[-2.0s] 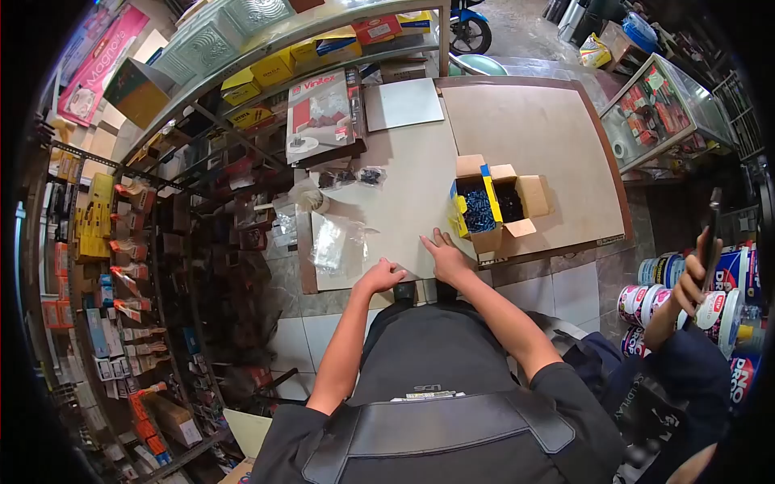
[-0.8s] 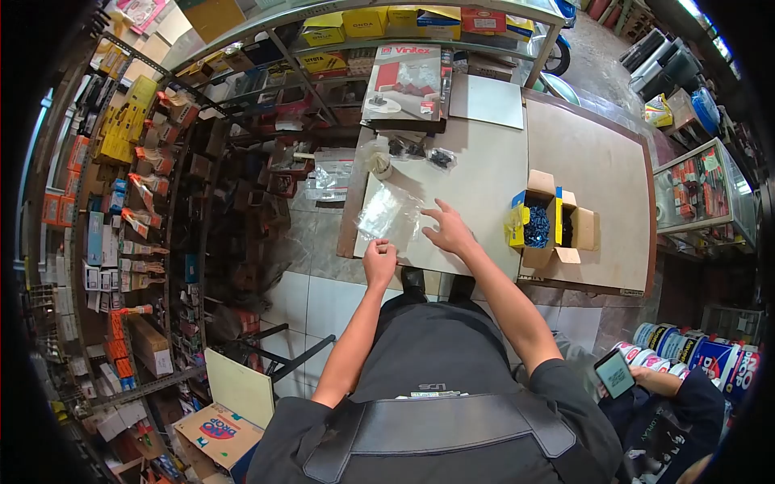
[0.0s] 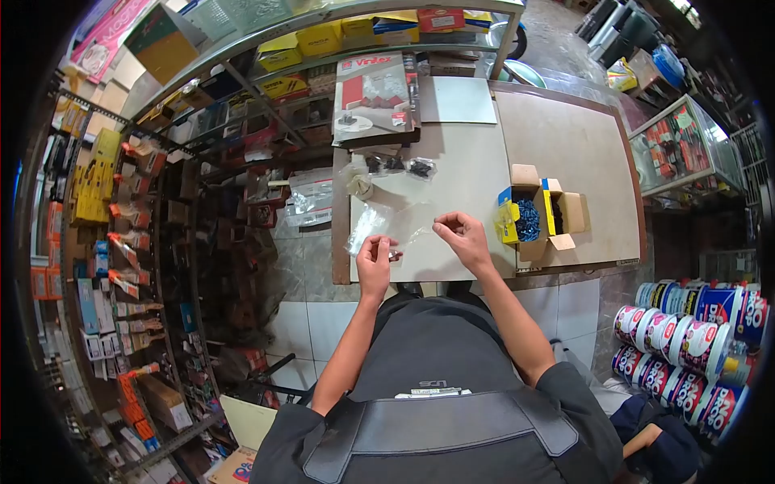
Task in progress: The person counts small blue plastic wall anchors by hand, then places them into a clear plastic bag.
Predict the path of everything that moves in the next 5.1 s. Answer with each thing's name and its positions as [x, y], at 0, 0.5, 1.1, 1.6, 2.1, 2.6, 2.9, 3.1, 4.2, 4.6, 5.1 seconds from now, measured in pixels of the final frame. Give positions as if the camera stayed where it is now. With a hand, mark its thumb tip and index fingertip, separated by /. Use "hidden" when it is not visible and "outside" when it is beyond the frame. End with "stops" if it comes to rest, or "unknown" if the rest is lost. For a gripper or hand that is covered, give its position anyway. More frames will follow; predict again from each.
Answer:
small clear plastic bag: [413, 232] [444, 230] [457, 252] [457, 255] [458, 249] [444, 245] [441, 245] [440, 244] [447, 248] [445, 241] [451, 250]
left hand: [385, 237]/[389, 238] [415, 231]/[416, 232] [430, 244]/[435, 251] [429, 246]/[431, 252] [433, 239]/[434, 242] [413, 242]/[414, 241] [410, 239]/[411, 237] [407, 238]/[409, 236] [409, 239]/[413, 236] [404, 235]/[407, 230] [416, 240]/[419, 237]
right hand: [438, 229]/[440, 224] [477, 237]/[475, 230] [491, 235]/[485, 234] [492, 237]/[484, 239] [497, 227]/[493, 227] [476, 254]/[474, 255] [476, 253]/[474, 256] [478, 247]/[475, 248] [490, 220]/[485, 225] [516, 213]/[505, 210] [492, 234]/[487, 227]

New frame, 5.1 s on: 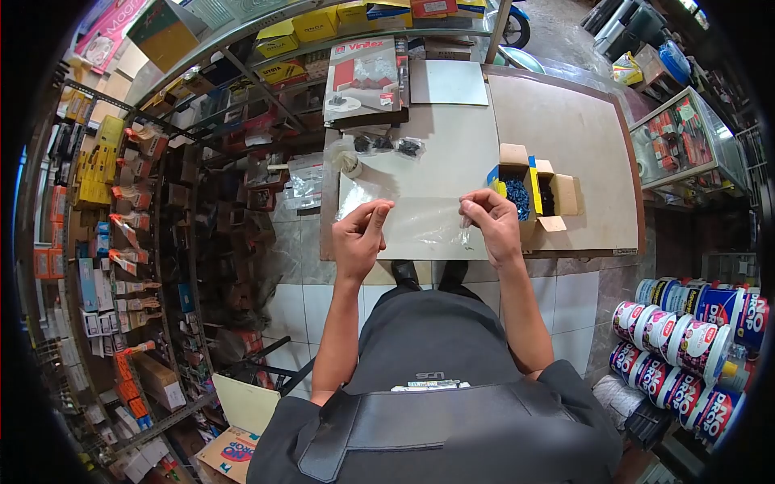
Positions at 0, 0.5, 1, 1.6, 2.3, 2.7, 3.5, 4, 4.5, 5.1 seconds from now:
small clear plastic bag: [427, 221] [412, 221] [415, 228] [414, 228] [412, 222] [420, 215] [421, 210] [418, 202] [431, 192] [416, 206]
left hand: [385, 206]/[391, 205] [365, 210]/[372, 208] [374, 214]/[379, 211] [371, 212]/[376, 211] [370, 213]/[372, 206] [393, 213]/[385, 207] [428, 224]/[422, 217] [418, 216]/[410, 215] [417, 215]/[409, 213] [413, 225]/[410, 219]
right hand: [467, 204]/[462, 198] [469, 198]/[462, 190] [450, 210]/[454, 212] [453, 208]/[452, 210] [451, 211]/[446, 213] [450, 211]/[447, 212] [433, 220]/[434, 217] [435, 222]/[441, 216] stops

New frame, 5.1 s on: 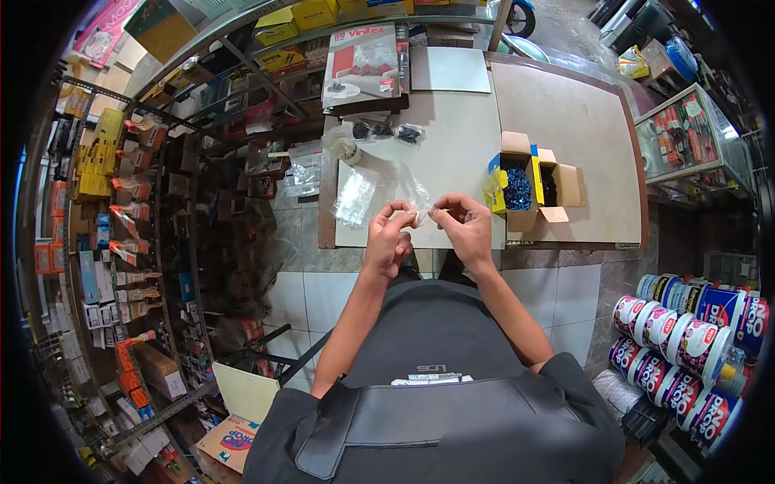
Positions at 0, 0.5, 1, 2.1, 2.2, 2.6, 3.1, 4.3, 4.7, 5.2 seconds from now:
small clear plastic bag: [413, 194] [416, 190] [428, 214] [436, 193] [439, 185] [428, 184] [433, 176] [496, 159] [491, 157] [467, 153]
left hand: [410, 213]/[407, 207] [425, 213]/[420, 214] [419, 210]/[421, 212] [421, 206]/[415, 197] [426, 210]/[421, 203] [429, 204]/[421, 197] [434, 195]/[423, 192] [491, 186]/[488, 188] [490, 181]/[481, 188] [465, 177]/[455, 182]
right hand: [435, 212]/[436, 206] [441, 214]/[442, 210] [442, 217]/[434, 214] [434, 207]/[441, 213] [439, 203]/[447, 206] [439, 205]/[446, 201] [447, 198]/[457, 195] [507, 194]/[518, 194] [503, 190]/[516, 193] [472, 191]/[483, 198]

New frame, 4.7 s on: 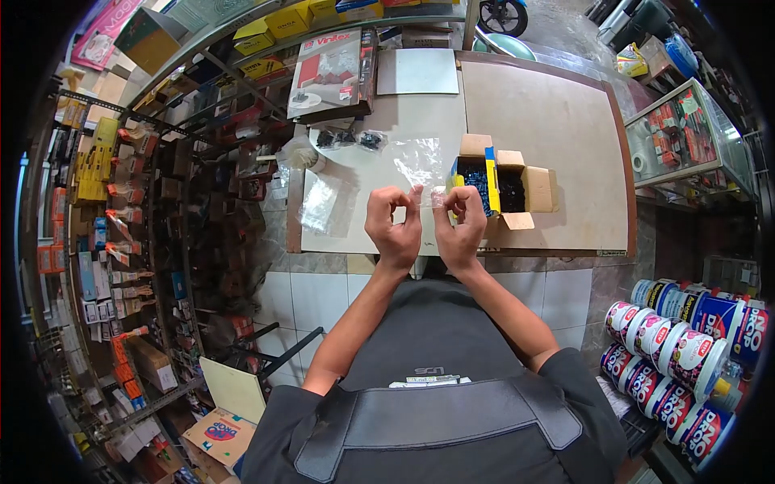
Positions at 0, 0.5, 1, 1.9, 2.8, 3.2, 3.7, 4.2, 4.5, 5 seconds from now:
small clear plastic bag: [419, 166] [385, 165] [350, 167] [327, 171] [342, 178] [347, 180] [351, 177] [350, 170] [348, 179] [345, 188]
left hand: [418, 191]/[406, 199] [381, 190]/[369, 196] [347, 196]/[332, 200] [323, 193]/[306, 178] [340, 204]/[323, 195] [345, 205]/[328, 196] [349, 204]/[333, 197] [346, 199]/[327, 184] [335, 197]/[316, 185] [339, 205]/[324, 193]
right hand: [435, 200]/[448, 202] [395, 202]/[405, 210] [357, 195]/[364, 207] [334, 192]/[351, 180] [362, 203]/[370, 204] [366, 203]/[379, 197] [372, 202]/[387, 196] [368, 197]/[377, 192] stops

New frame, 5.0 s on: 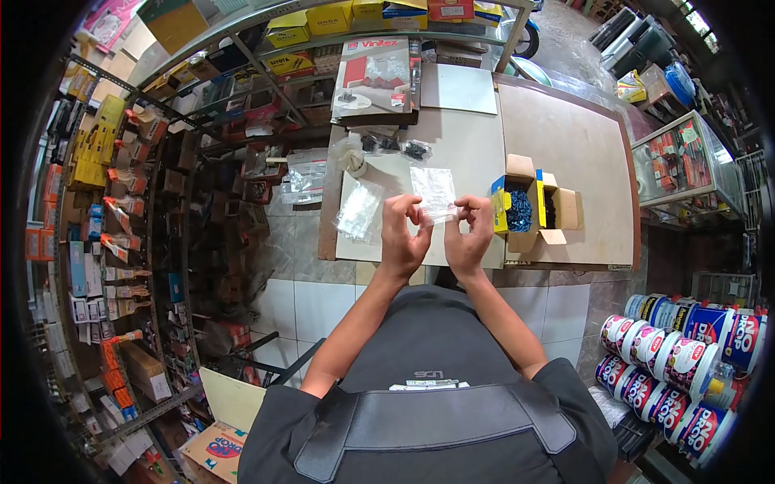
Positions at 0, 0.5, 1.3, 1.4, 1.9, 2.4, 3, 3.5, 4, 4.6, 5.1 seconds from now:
small clear plastic bag: [434, 195] [435, 198] [438, 216] [436, 218] [411, 223] [410, 228] [409, 227] [411, 232] [405, 236] [403, 235] [413, 230]
pinch of small blue anchors: hidden hidden hidden hidden hidden hidden [529, 198] [488, 207] [447, 208] [444, 200] [444, 200]
left hand: [424, 211]/[417, 197] [426, 209]/[411, 189] [437, 226]/[433, 215] [436, 228]/[432, 218] [400, 224]/[396, 222] [397, 228]/[393, 227] [394, 228]/[390, 226] [393, 232]/[389, 230] [388, 237]/[383, 236] [386, 236]/[382, 234] [397, 230]/[394, 228]
right hand: [453, 209]/[461, 203] [455, 216]/[459, 208] [450, 222]/[457, 205] [448, 223]/[454, 206] [513, 208]/[516, 190] [510, 214]/[513, 200] [525, 199]/[525, 195] [488, 208]/[480, 202] [444, 214]/[442, 208] [513, 211]/[517, 198] [512, 218]/[513, 199]

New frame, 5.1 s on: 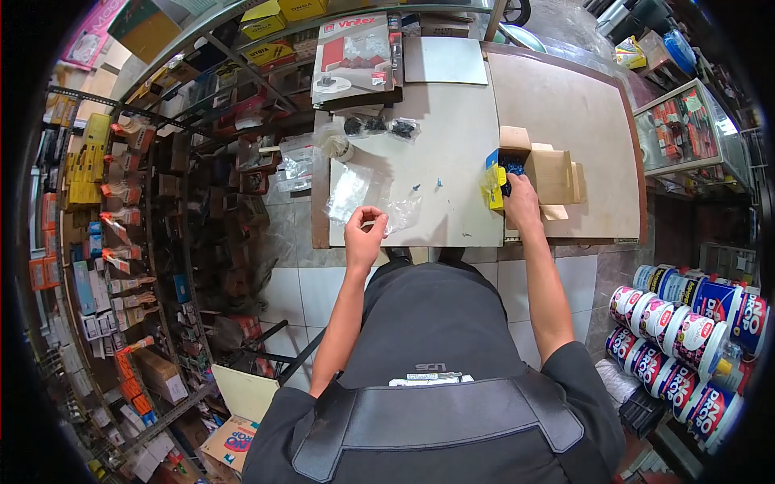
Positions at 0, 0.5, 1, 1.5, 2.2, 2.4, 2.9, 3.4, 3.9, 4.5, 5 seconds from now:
small clear plastic bag: [402, 214] [397, 217] [396, 219] [393, 222] [387, 228] [383, 230] [394, 227] [397, 224] [394, 223] [388, 228] [385, 227]
pinch of small blue anchors: hidden [511, 181] [514, 184] [483, 188] [432, 193] [423, 186] stops
pinch of small blue anchors: hidden hidden hidden hidden hidden hidden hidden [513, 183] [497, 189] [446, 189] [441, 183]
left hand: [385, 216]/[382, 214] [380, 218]/[377, 215] [378, 220]/[374, 217] [375, 223]/[371, 221] [370, 231]/[367, 229] [366, 233]/[363, 231] [377, 229]/[373, 227] [380, 226]/[377, 224] [376, 225]/[373, 223] [370, 231]/[367, 229] [367, 230]/[364, 228]
right hand: [508, 194]/[508, 174] [515, 182]/[514, 181] [517, 180]/[518, 177] [494, 186]/[489, 176] [438, 196]/[442, 186] [484, 186]/[487, 177] [508, 192]/[511, 175] [513, 183]/[513, 180] [507, 184]/[498, 176] [451, 183]/[445, 182] [482, 184]/[481, 171]

